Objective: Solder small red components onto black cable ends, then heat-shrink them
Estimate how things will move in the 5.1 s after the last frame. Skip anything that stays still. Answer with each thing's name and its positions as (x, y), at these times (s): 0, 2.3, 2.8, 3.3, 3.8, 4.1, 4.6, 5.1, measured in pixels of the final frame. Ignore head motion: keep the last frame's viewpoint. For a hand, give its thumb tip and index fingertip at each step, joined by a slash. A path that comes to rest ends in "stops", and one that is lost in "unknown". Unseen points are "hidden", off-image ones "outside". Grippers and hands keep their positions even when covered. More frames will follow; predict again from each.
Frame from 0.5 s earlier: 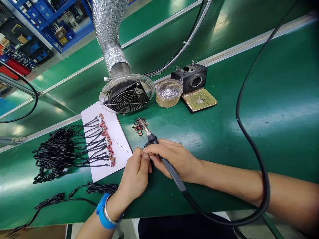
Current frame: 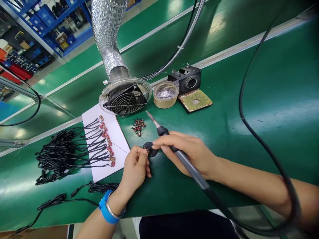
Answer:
soldering iron: (179, 154) hidden (168, 153) (169, 149) (175, 153) (177, 158) (175, 156) (174, 156)
small red component: (148, 149) (148, 149) (149, 151) (155, 153) (157, 162) (160, 162) (163, 162) (167, 162)
left hand: (148, 148)/(146, 157) (149, 148)/(147, 155) (146, 155)/(145, 158) (144, 159)/(144, 163) (151, 167)/(154, 167) (153, 169)/(156, 169) stops

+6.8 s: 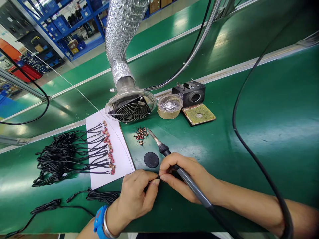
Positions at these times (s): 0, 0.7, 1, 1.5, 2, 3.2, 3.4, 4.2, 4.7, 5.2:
soldering iron: (181, 173) (177, 169) (180, 170) (187, 177) (183, 173) (115, 188) (117, 188) (126, 184) (121, 184) (125, 184)
thin solder wire: (123, 151) (122, 151) (122, 151) (119, 148) (96, 131) (36, 151) (36, 155) (85, 123) (86, 140) (82, 154)
bundled black cable: (102, 197) (102, 197) (103, 197) (102, 199) (126, 195) (68, 176) (69, 177) (63, 192) (60, 195) (57, 192)
small red component: (166, 175) (163, 178) (165, 176) hidden hidden hidden hidden (116, 177) stops
left hand: (155, 181)/(158, 182) (151, 181)/(155, 182) (151, 180)/(155, 182) (155, 183)/(157, 183) (118, 207)/(118, 197) (45, 187)/(52, 178) (41, 189)/(48, 181) (102, 181)/(106, 179) (97, 181)/(101, 182) (95, 183)/(98, 179)
right hand: (165, 176)/(164, 172) (164, 183)/(157, 169) (165, 181)/(159, 167) (170, 177)/(165, 177) (171, 175)/(167, 174) (110, 180)/(105, 183) (110, 183)/(105, 184) (119, 180)/(113, 181) (112, 179)/(110, 179) (116, 183)/(113, 180)

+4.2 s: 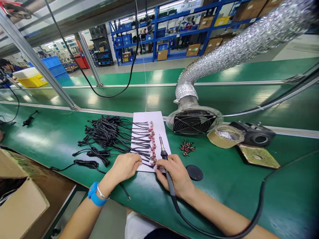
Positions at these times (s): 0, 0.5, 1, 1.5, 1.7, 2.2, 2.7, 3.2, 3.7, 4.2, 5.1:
soldering iron: (168, 174) (163, 171) (172, 173) (219, 154) (204, 149) (219, 178) (220, 177) (228, 176) (222, 177) (229, 175) (226, 176)
thin solder wire: (146, 110) (138, 123) (131, 132) (166, 134) (182, 136) (170, 141) (168, 143) (166, 142) (169, 138) (168, 139) (166, 136)
left hand: (139, 162)/(141, 163) (135, 160)/(136, 163) (133, 160)/(135, 159) (184, 172)/(179, 180) (199, 175)/(189, 180) (186, 169)/(188, 172) (188, 173)/(193, 170) (191, 174)/(188, 177) (198, 168)/(193, 176) (196, 172)/(195, 177) (190, 166)/(188, 172)
right hand: (160, 169)/(157, 166) (155, 164)/(153, 162) (160, 168)/(161, 164) (209, 151)/(207, 149) (195, 148)/(198, 145) (203, 168)/(208, 170) (207, 173)/(209, 173) (210, 172)/(214, 170) (210, 172)/(210, 172) (213, 170)/(215, 169) (214, 171)/(208, 166)

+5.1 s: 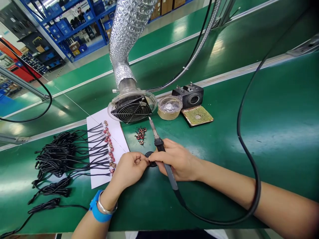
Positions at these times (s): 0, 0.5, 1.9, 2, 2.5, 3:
soldering iron: (166, 163) (165, 163) (169, 157) (170, 155) (173, 158) (173, 167)
thin solder wire: (116, 141) (115, 141) (120, 140) (120, 141) (90, 142) (64, 166)
bundled black cable: (44, 206) (44, 206) (44, 206) (44, 206) (44, 206) (52, 215)
left hand: (145, 161)/(145, 168) (145, 158)/(145, 165) (145, 164)/(145, 161) (146, 165)/(147, 164) (100, 191)/(108, 186) (92, 212)/(95, 218)
right hand: (158, 162)/(150, 161) (160, 165)/(148, 160) (161, 156)/(152, 152) (163, 154)/(153, 150) (164, 157)/(154, 151) (161, 165)/(153, 159)

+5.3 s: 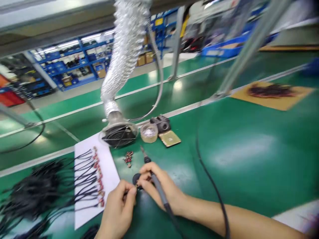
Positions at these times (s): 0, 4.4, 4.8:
soldering iron: (157, 183) (152, 186) (177, 183)
bundled black cable: (91, 232) hidden outside
left hand: (135, 191)/(134, 200) (133, 187)/(130, 196) (131, 190)/(132, 193)
right hand: (141, 184)/(140, 176) (139, 186)/(133, 184) (161, 179)/(151, 164)

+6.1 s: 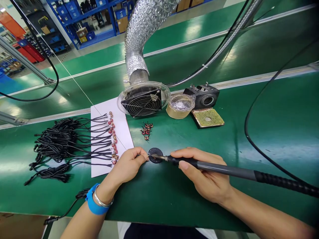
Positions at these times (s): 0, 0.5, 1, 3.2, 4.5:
soldering iron: (208, 167) (207, 176) (211, 175) (205, 175) (218, 186)
thin solder wire: (121, 142) (122, 143) (122, 144) hidden (126, 149)
bundled black cable: (83, 194) (84, 193) (84, 194) hidden (95, 192)
right hand: (180, 160)/(173, 157) (180, 167)/(171, 163) (184, 168)/(174, 163) (181, 161)/(171, 152) (191, 176)/(177, 171)

